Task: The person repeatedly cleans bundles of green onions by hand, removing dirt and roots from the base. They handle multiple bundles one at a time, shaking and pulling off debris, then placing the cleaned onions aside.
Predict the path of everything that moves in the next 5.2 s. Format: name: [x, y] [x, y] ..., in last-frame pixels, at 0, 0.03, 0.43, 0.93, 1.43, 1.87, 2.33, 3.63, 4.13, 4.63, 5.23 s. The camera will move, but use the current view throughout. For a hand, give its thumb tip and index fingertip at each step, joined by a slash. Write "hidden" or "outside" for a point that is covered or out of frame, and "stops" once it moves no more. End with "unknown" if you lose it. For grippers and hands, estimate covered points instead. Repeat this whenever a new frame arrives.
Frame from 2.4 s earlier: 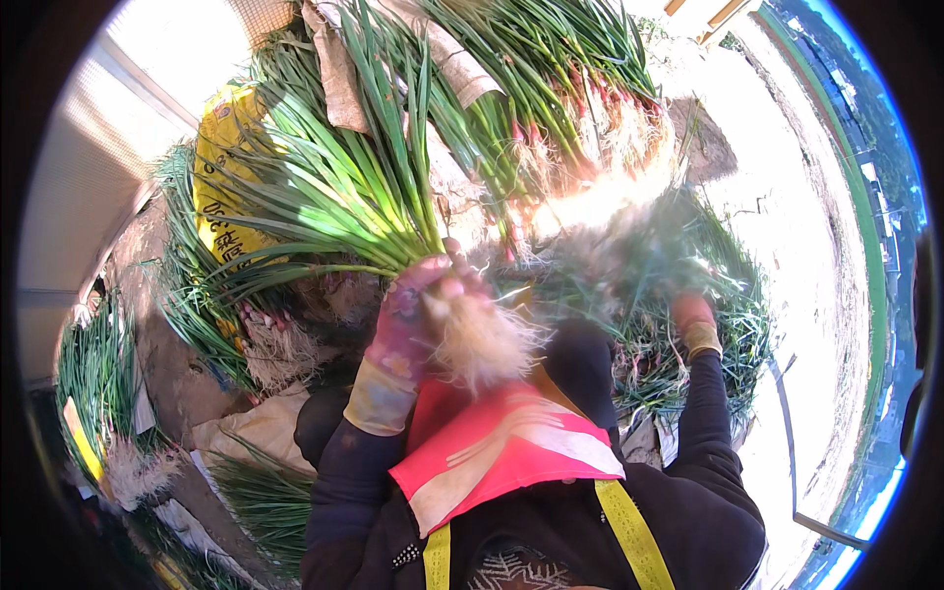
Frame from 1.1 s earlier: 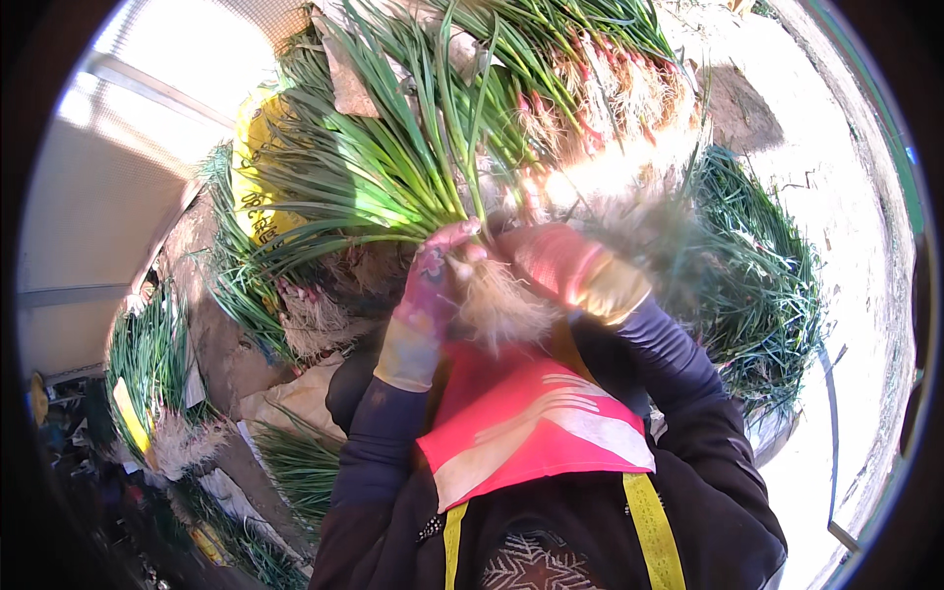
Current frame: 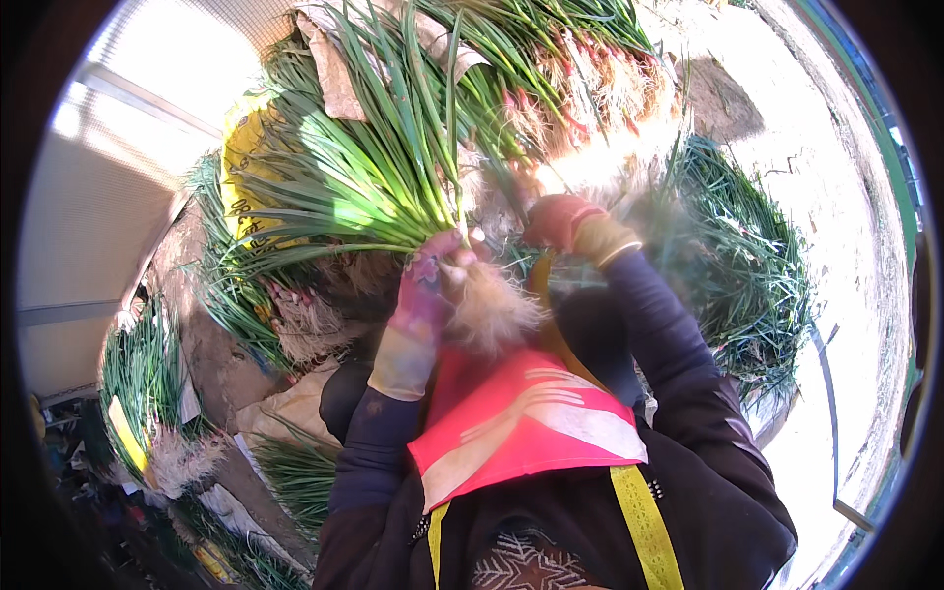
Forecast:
large bunch of green onions: [395, 199] [397, 198] [407, 188] [391, 194] [375, 196] [382, 200] [389, 207] [386, 213] [395, 215] [396, 211] [357, 201]
single green onion: hidden hidden hidden [526, 131] [530, 80] hidden hidden hidden hidden hidden hidden
single green onion: hidden hidden hidden hidden hidden [541, 100] [446, 169] [438, 159] [429, 160] [424, 154] hidden
thin green onion: hidden hidden hidden hidden hidden hidden hidden hidden [511, 156] [509, 135] [726, 276]
left hand: [448, 248]/[459, 234] [450, 248]/[460, 238] [439, 237]/[461, 245] [424, 247]/[447, 234] [432, 235]/[447, 222] [446, 234]/[472, 231] [469, 247]/[488, 244] [432, 259]/[452, 245] [447, 250]/[469, 250] [456, 251]/[469, 234] [409, 251]/[437, 239]
right hand: [523, 235]/[530, 225] [509, 223]/[518, 215] [445, 198]/[453, 206] [554, 181]/[548, 194] [572, 134]/[581, 134] [559, 156]/[559, 166] [506, 212]/[509, 208] [478, 199]/[469, 198] [598, 205]/[596, 208] [479, 176]/[475, 196] [709, 286]/[720, 283]

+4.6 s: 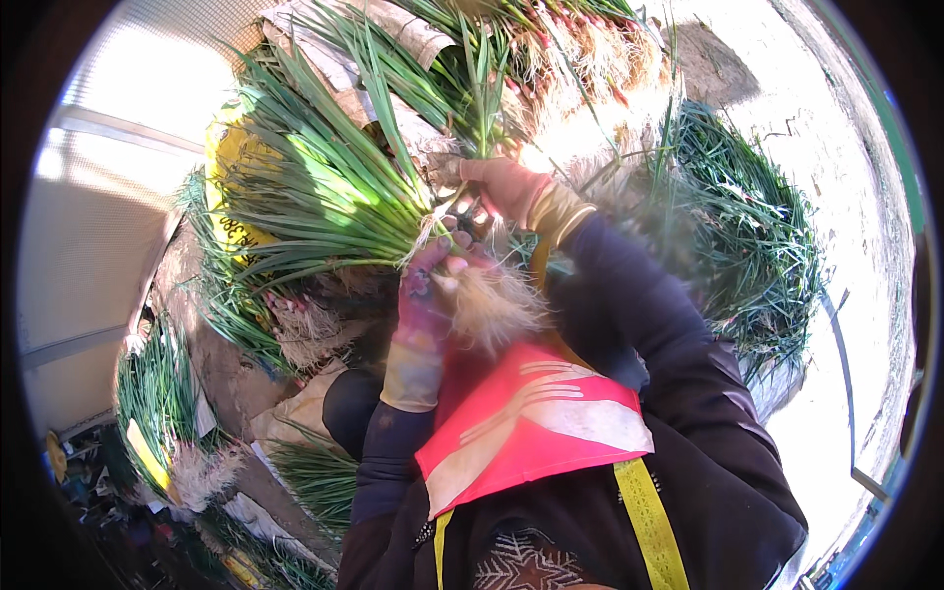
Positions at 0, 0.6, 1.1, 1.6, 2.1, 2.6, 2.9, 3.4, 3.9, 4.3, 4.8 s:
large bunch of green onions: [376, 209] [332, 205] [350, 188] [357, 199] [351, 201] [348, 186] [356, 189] [354, 189] [366, 196] [365, 197] [365, 206]
thin green onion: [484, 118] [731, 246] hidden hidden hidden hidden hidden hidden hidden hidden hidden
thin green onion: hidden hidden [473, 40] [469, 123] [691, 141] hidden hidden hidden hidden hidden hidden
single green onion: hidden hidden hidden hidden hidden hidden [478, 50] [479, 48] [429, 154] [410, 132] [428, 146]
left hand: [441, 245]/[455, 225] [391, 250]/[420, 234] [423, 231]/[456, 239] [406, 239]/[457, 213] [422, 233]/[445, 227] [426, 247]/[446, 228] [423, 236]/[443, 220] [407, 226]/[446, 222] [438, 231]/[454, 224] [430, 230]/[454, 220] [418, 244]/[434, 233]
right hand: [461, 163]/[459, 184] [715, 257]/[726, 254] [494, 81]/[512, 83] [508, 194]/[485, 190] [655, 215]/[650, 213] [550, 45]/[563, 46] [554, 80]/[552, 83] [500, 85]/[516, 85] [471, 243]/[478, 233] [429, 195]/[445, 197] [581, 187]/[593, 186]

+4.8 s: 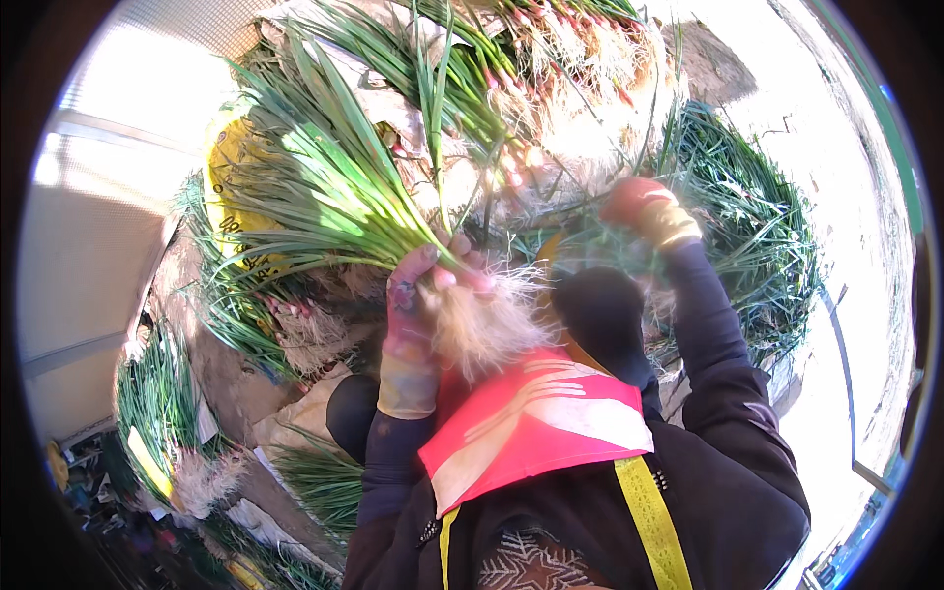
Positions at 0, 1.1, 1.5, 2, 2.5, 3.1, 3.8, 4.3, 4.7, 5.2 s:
large bunch of green onions: [372, 209] [355, 192] [371, 196] [387, 199] [381, 210] [379, 212] [391, 205] [390, 200] [375, 199] [362, 200]
single green onion: [437, 147] [416, 141] hidden hidden hidden hidden hidden hidden hidden hidden
single green onion: hidden [475, 42] [490, 118] [438, 155] [443, 156] hidden hidden hidden hidden hidden
single green onion: hidden hidden hidden hidden [490, 116] [467, 120] [435, 149] hidden hidden hidden
left hand: [427, 247]/[443, 237] [429, 242]/[460, 249] [436, 223]/[473, 230] [452, 234]/[480, 231] [450, 254]/[465, 240] [447, 257]/[481, 251] [441, 250]/[487, 251] [466, 241]/[501, 257] [427, 238]/[467, 231] [414, 229]/[451, 224]
right hand: [587, 188]/[598, 186] [482, 96]/[505, 96] [520, 193]/[505, 190] [485, 187]/[489, 192] [521, 188]/[529, 185] [476, 164]/[481, 160] [449, 205]/[458, 209] [463, 223]/[471, 209] [509, 221]/[516, 238] [515, 83]/[533, 87]

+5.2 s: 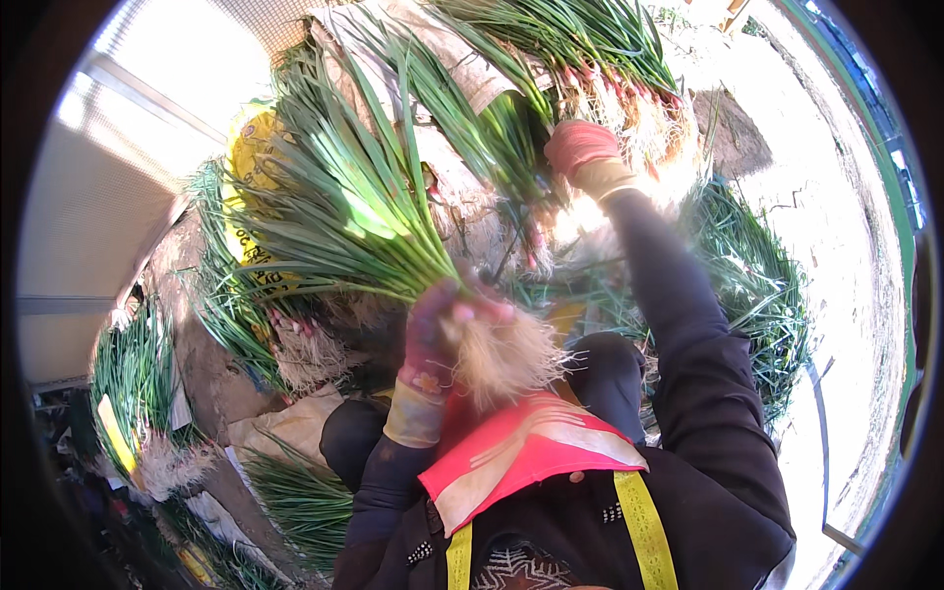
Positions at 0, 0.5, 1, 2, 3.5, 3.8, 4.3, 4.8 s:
large bunch of green onions: [391, 236] [403, 239] [411, 243] [397, 212] [374, 333] [380, 368] [413, 356] [393, 366]
single green onion: [531, 91] [514, 169] [468, 212] hidden hidden hidden hidden hidden
left hand: [438, 276]/[474, 277] [463, 282]/[492, 294] [464, 289]/[498, 294] [509, 265]/[521, 264] [369, 453]/[416, 388] [395, 461]/[425, 407] [436, 427]/[466, 399] [467, 432]/[484, 434]
right hand: [552, 140]/[568, 146] [549, 243]/[545, 229] [505, 266]/[492, 255] [505, 213]/[517, 203] [476, 326]/[469, 295] [428, 365]/[418, 341] [491, 313]/[481, 285] [501, 224]/[500, 232]

